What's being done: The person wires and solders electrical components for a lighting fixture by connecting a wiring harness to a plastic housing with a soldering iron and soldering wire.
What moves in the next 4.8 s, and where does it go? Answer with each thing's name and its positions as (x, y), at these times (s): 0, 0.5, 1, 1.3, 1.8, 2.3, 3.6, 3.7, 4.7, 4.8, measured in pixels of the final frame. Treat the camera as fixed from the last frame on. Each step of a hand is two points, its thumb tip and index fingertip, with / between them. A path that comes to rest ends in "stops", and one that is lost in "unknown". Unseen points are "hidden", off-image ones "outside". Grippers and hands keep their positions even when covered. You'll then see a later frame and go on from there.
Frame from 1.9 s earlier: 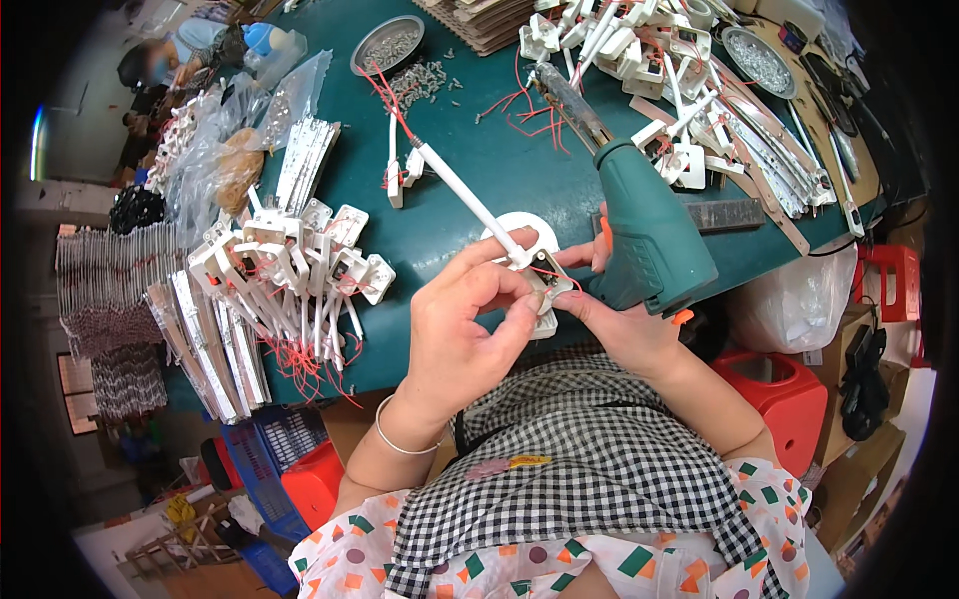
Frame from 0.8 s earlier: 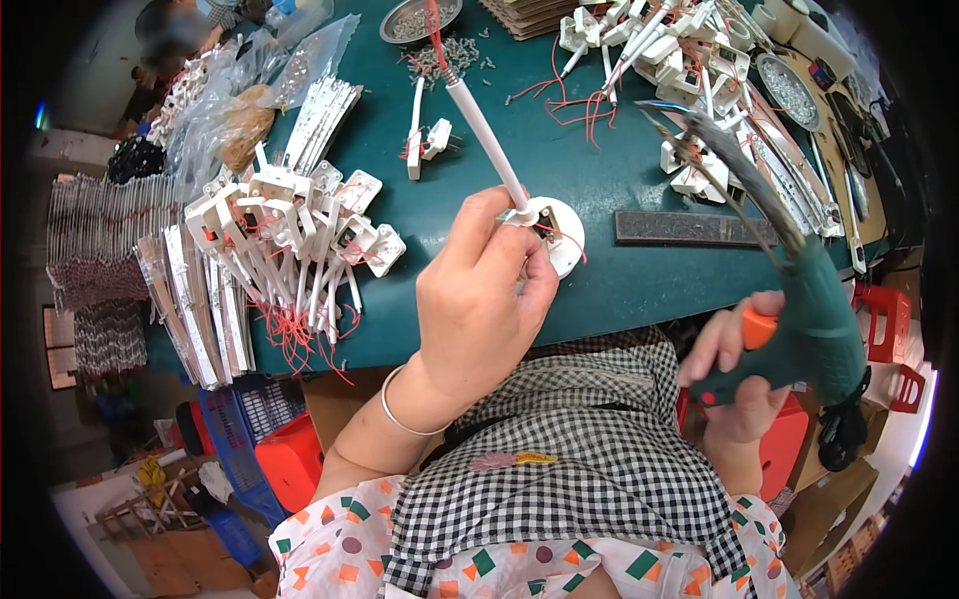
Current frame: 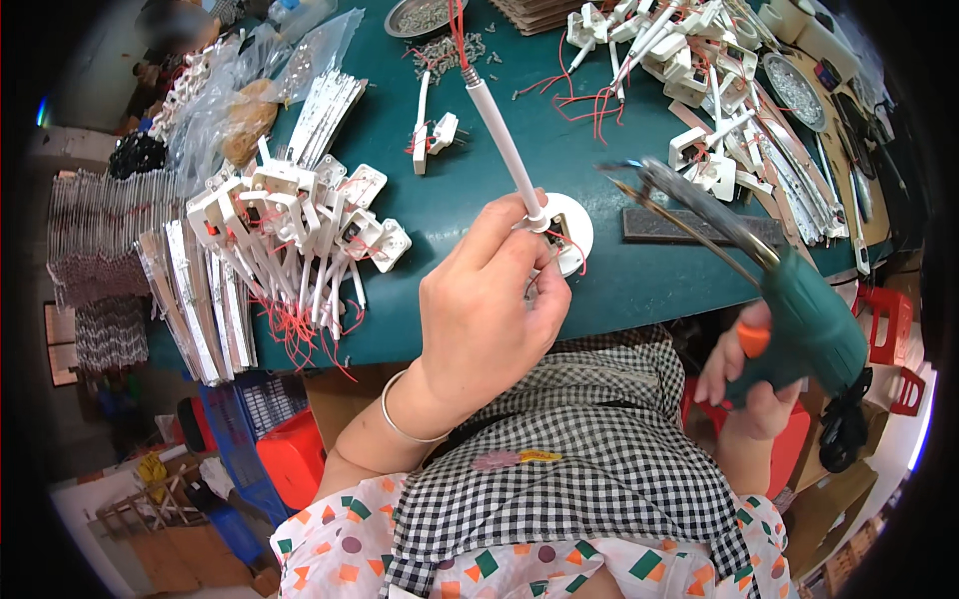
green soldering gun: (802, 311) (653, 232) (629, 187) (705, 225) (793, 340) (774, 327) (774, 326) (776, 327) (798, 320) (795, 321)
right hand: (753, 388)/(740, 294) (576, 282)/(602, 233) (562, 255)/(595, 193) (617, 281)/(644, 213) (767, 422)/(761, 328) (746, 402)/(732, 338) (719, 410)/(732, 331) (719, 409)/(732, 329) (742, 405)/(746, 325) (741, 405)/(741, 325)

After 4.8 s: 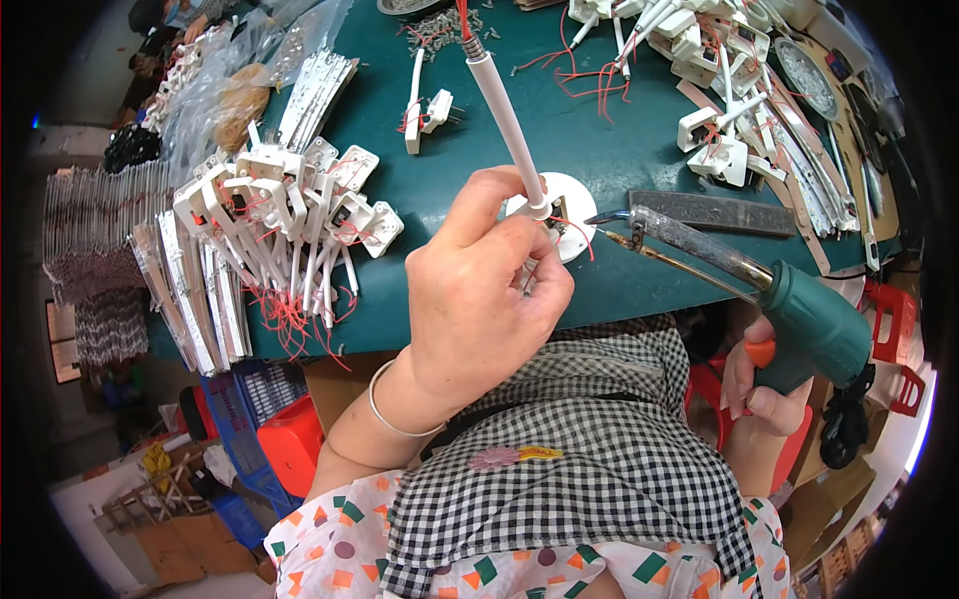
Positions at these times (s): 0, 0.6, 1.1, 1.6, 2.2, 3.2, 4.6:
green soldering gun: (809, 317) (905, 266) (892, 163) (764, 216) (689, 196) (722, 178) (666, 161)
white plastic housing with tube and red wires: (538, 204) (513, 201) (511, 209) (534, 199) (532, 201) (527, 198) (521, 188)
left hand: (542, 249)/(541, 248) (525, 248)/(530, 247) (523, 250)/(524, 252) (542, 245)/(547, 242) (540, 245)/(539, 244) (546, 249)/(541, 235) (568, 219)/(564, 217)
right hand: (750, 405)/(753, 318) (887, 302)/(872, 235) (862, 161)/(867, 154) (646, 280)/(684, 216) (590, 248)/(623, 191) (616, 232)/(661, 165) (585, 219)/(600, 195)

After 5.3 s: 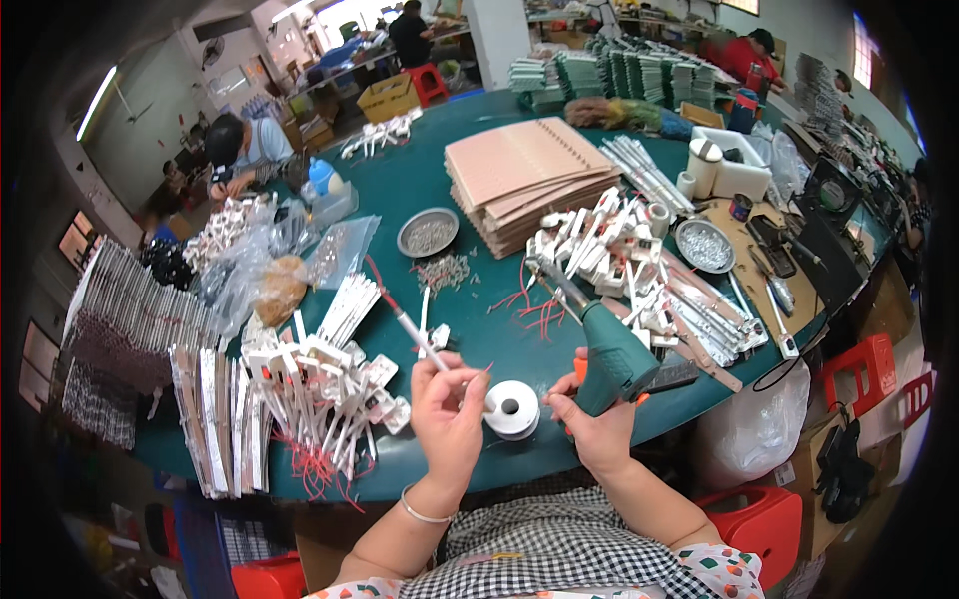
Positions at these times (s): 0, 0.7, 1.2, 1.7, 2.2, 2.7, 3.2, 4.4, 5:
green soldering gun: (613, 352) (592, 378) (600, 371) (657, 379) (693, 423) (680, 426) (689, 420) (683, 422) (694, 417)
white plastic housing with tube and red wires: (457, 382) (501, 400) (500, 393) (504, 396) stops
left hand: (487, 380)/(484, 381) (502, 380)/(498, 377) (507, 411)/(503, 407) (509, 413)/(506, 409) stops
right hand: (550, 401)/(573, 355) (523, 448)/(548, 376) (534, 435)/(561, 363) (601, 442)/(613, 380) (663, 487)/(657, 443) (650, 489)/(647, 451) (655, 489)/(651, 449) (652, 488)/(648, 451) (661, 482)/(654, 441)

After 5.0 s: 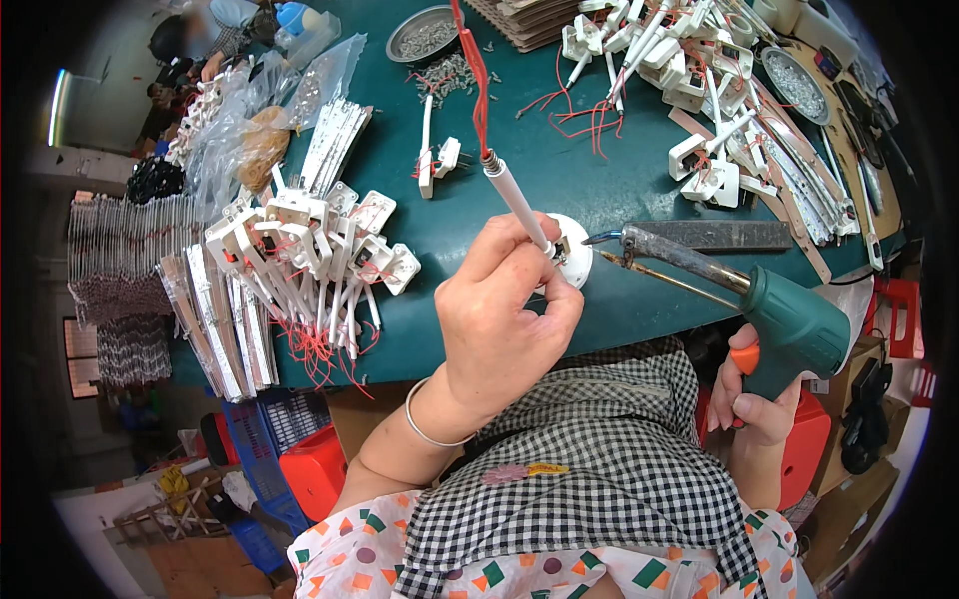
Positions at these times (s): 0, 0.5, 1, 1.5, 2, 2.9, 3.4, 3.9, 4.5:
green soldering gun: (790, 319) (765, 330) (778, 330) (793, 302) (688, 223) (626, 169) (626, 175) (612, 184) (620, 189)
white plastic housing with tube and red wires: (545, 247) (546, 244) (547, 248) (545, 251) (539, 243) (546, 234) (538, 234) stops
right hand: (738, 401)/(734, 333) (716, 401)/(722, 348) (727, 410)/(727, 343) (732, 382)/(741, 297) (624, 299)/(645, 239) (571, 242)/(576, 223) (569, 242)/(571, 228) (557, 250)/(563, 230) (561, 248)/(576, 215)

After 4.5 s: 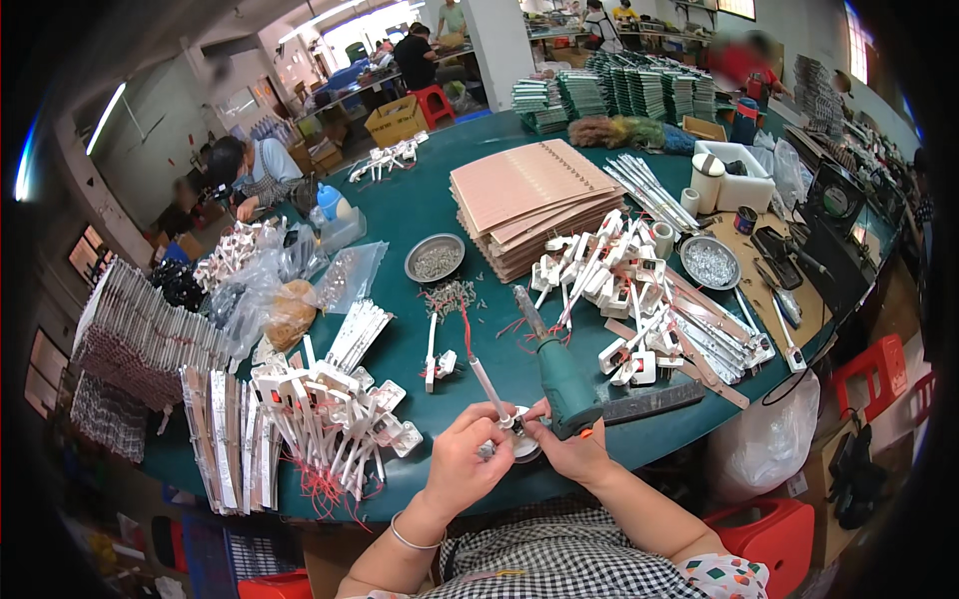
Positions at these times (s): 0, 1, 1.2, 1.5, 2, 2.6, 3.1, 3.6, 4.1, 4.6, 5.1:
green soldering gun: (565, 385) (670, 410) (712, 437) (694, 458) (686, 456) (691, 450) (700, 447) (690, 451) (699, 447) (715, 443) (697, 449)
right hand: (524, 429)/(534, 406) (624, 468)/(635, 415) (677, 498)/(679, 445) (664, 523)/(662, 478) (656, 522)/(656, 476) (660, 517)/(661, 469) (668, 515)/(667, 466) (661, 518)/(666, 459) (666, 517)/(668, 463) (678, 511)/(685, 453) (663, 515)/(669, 459)

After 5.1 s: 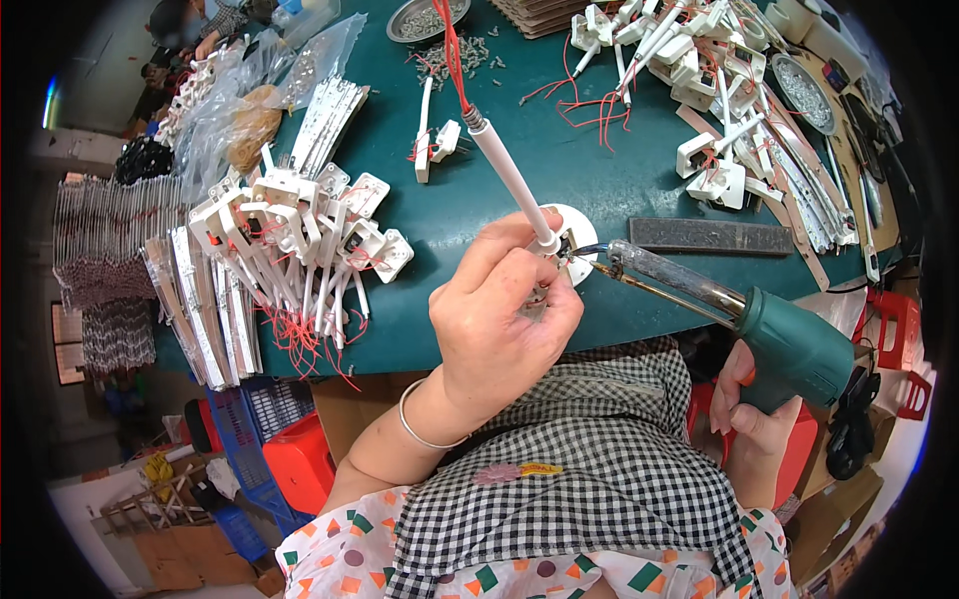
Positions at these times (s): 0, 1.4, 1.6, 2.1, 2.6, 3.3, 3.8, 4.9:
green soldering gun: (788, 340) (807, 328) (823, 324) (892, 314) (912, 225) (892, 241) (844, 260) (772, 327)
white plastic housing with tube and red wires: (547, 240) (545, 243) (542, 242) (527, 242) (522, 242) (523, 226) (517, 237) (524, 234)
left hand: (555, 273)/(551, 272) (552, 272)/(551, 271) (549, 273)/(548, 272) (536, 272)/(537, 271) (532, 270)/(530, 276) (536, 261)/(532, 258) (526, 263)/(523, 271) (534, 265)/(534, 273)
right hand: (731, 420)/(749, 336) (758, 412)/(755, 334) (780, 402)/(773, 327) (858, 363)/(859, 289) (890, 223)/(883, 196) (851, 274)/(857, 220) (795, 337)/(791, 248) (732, 419)/(741, 319)

